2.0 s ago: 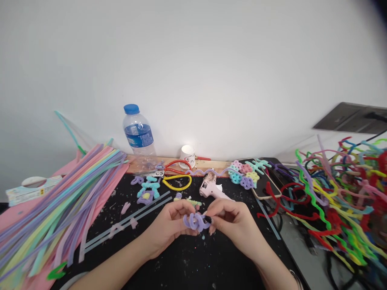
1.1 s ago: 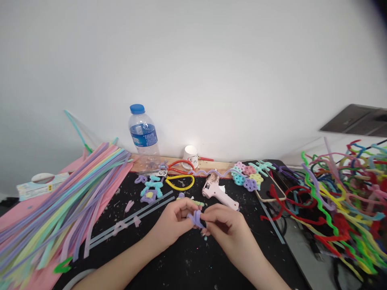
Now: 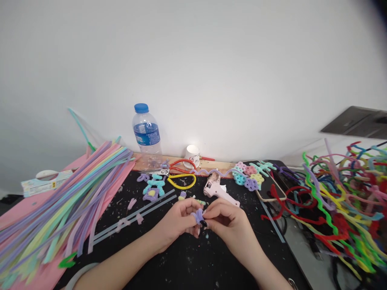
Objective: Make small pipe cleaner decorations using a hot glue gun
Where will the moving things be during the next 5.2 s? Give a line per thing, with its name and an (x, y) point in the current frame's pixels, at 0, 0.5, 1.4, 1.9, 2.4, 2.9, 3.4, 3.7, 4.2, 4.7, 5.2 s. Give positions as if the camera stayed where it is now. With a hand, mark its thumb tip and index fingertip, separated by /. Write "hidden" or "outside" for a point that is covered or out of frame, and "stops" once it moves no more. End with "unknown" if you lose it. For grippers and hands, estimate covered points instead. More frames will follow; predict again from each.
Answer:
purple pipe cleaner coil: (198, 217) (200, 213) (201, 209) (202, 209) (204, 210) (203, 214) (203, 221) stops
left hand: (208, 216)/(202, 214) (205, 216)/(204, 211) (195, 214)/(187, 217) (200, 218)/(197, 217) (202, 217)/(204, 217) (203, 223)/(199, 218) (204, 226)/(204, 215) (205, 228)/(204, 217) (206, 233)/(202, 220) (205, 228)/(201, 217) (203, 225)/(204, 224)
right hand: (205, 219)/(204, 220) (210, 217)/(209, 218) (213, 214)/(210, 219) (213, 211)/(210, 215) (211, 212)/(212, 207) (209, 215)/(211, 208) (210, 226)/(211, 213) (209, 227)/(211, 214) (209, 228)/(210, 213) (207, 225)/(211, 209) (205, 224)/(209, 210)

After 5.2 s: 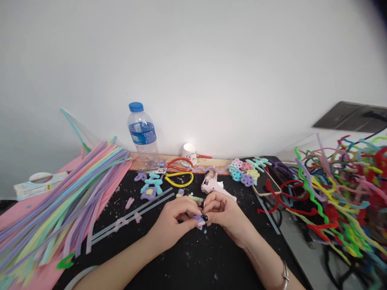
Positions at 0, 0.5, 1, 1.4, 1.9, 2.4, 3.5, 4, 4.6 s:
purple pipe cleaner coil: (200, 220) (197, 208) (198, 206) (199, 202) (200, 207) (197, 202) (201, 205) stops
left hand: (201, 222)/(202, 220) (196, 205)/(193, 212) (195, 203)/(193, 210) (195, 203)/(194, 209) (195, 207)/(197, 211) (197, 200)/(196, 203) (199, 204)/(197, 207) stops
right hand: (203, 220)/(206, 206) (198, 215)/(200, 212) (198, 211)/(196, 213) (197, 209)/(199, 215) (197, 213)/(201, 216) (199, 205)/(202, 204) (200, 209)/(201, 207) (201, 209)/(204, 208) (201, 209)/(204, 208)

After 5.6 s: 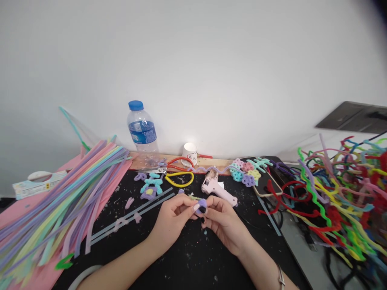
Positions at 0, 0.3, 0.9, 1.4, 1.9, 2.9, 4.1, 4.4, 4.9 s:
purple pipe cleaner coil: (201, 206) (202, 208) (202, 210) (202, 208) (203, 207) (199, 213) (201, 217) (201, 218) (202, 213)
left hand: (199, 207)/(201, 208) (198, 207)/(201, 211) (197, 209)/(202, 217) (194, 208)/(202, 214) (198, 211)/(200, 201) (200, 209)/(198, 221) (201, 220)/(201, 224) (200, 219)/(200, 225) (200, 215)/(201, 216)
right hand: (200, 211)/(205, 210) (200, 211)/(206, 210) (203, 214)/(203, 213) (201, 211)/(200, 217) (205, 205)/(204, 213) (205, 215)/(195, 210) (201, 208)/(206, 219) (201, 210)/(203, 218) (203, 208)/(204, 216)

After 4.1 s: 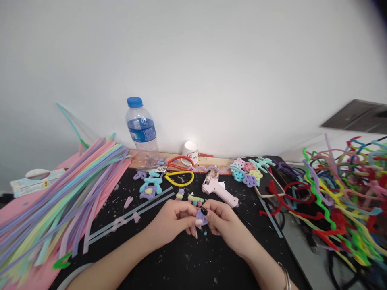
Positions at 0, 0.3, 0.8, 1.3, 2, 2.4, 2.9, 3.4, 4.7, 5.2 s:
left hand: (201, 220)/(201, 225) (200, 220)/(200, 226) (200, 215)/(201, 216) (200, 217)/(202, 211) (201, 216)/(203, 215) (200, 219)/(199, 215) (199, 217)/(198, 219) (199, 211)/(199, 214) (199, 217)/(199, 215) (199, 214)/(200, 218)

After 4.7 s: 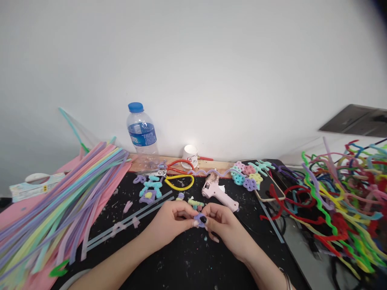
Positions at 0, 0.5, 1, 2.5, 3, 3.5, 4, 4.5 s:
purple pipe cleaner coil: (200, 220) (200, 221) (200, 222) (196, 209) (194, 208) (197, 206) (197, 212) (201, 211)
left hand: (199, 223)/(199, 220) (199, 220)/(200, 223) (199, 219)/(200, 220) (198, 206)/(196, 206) (197, 203)/(196, 204) (194, 200)/(195, 199) (199, 216)/(199, 208) (193, 216)/(199, 215)
right hand: (200, 217)/(204, 222) (200, 219)/(207, 223) (201, 219)/(207, 223) (204, 211)/(194, 208) (201, 211)/(195, 210) (205, 210)/(200, 210) (204, 215)/(199, 218) (201, 213)/(201, 215)

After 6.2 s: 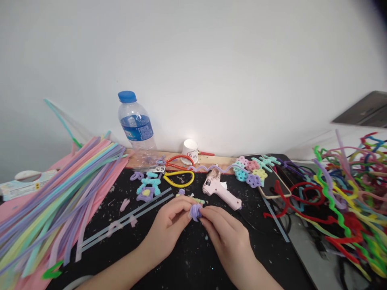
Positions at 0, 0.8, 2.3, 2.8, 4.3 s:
purple pipe cleaner coil: (196, 212) (197, 213) (198, 217) (198, 216) (198, 221)
left hand: (195, 210)/(201, 217) (195, 213)/(200, 222) (199, 214)/(202, 226) (199, 214)/(202, 224) (195, 220)/(200, 229)
right hand: (205, 220)/(197, 212) (205, 218)/(196, 221) (209, 221)/(198, 219) (205, 219)/(198, 218) (207, 221)/(204, 227)

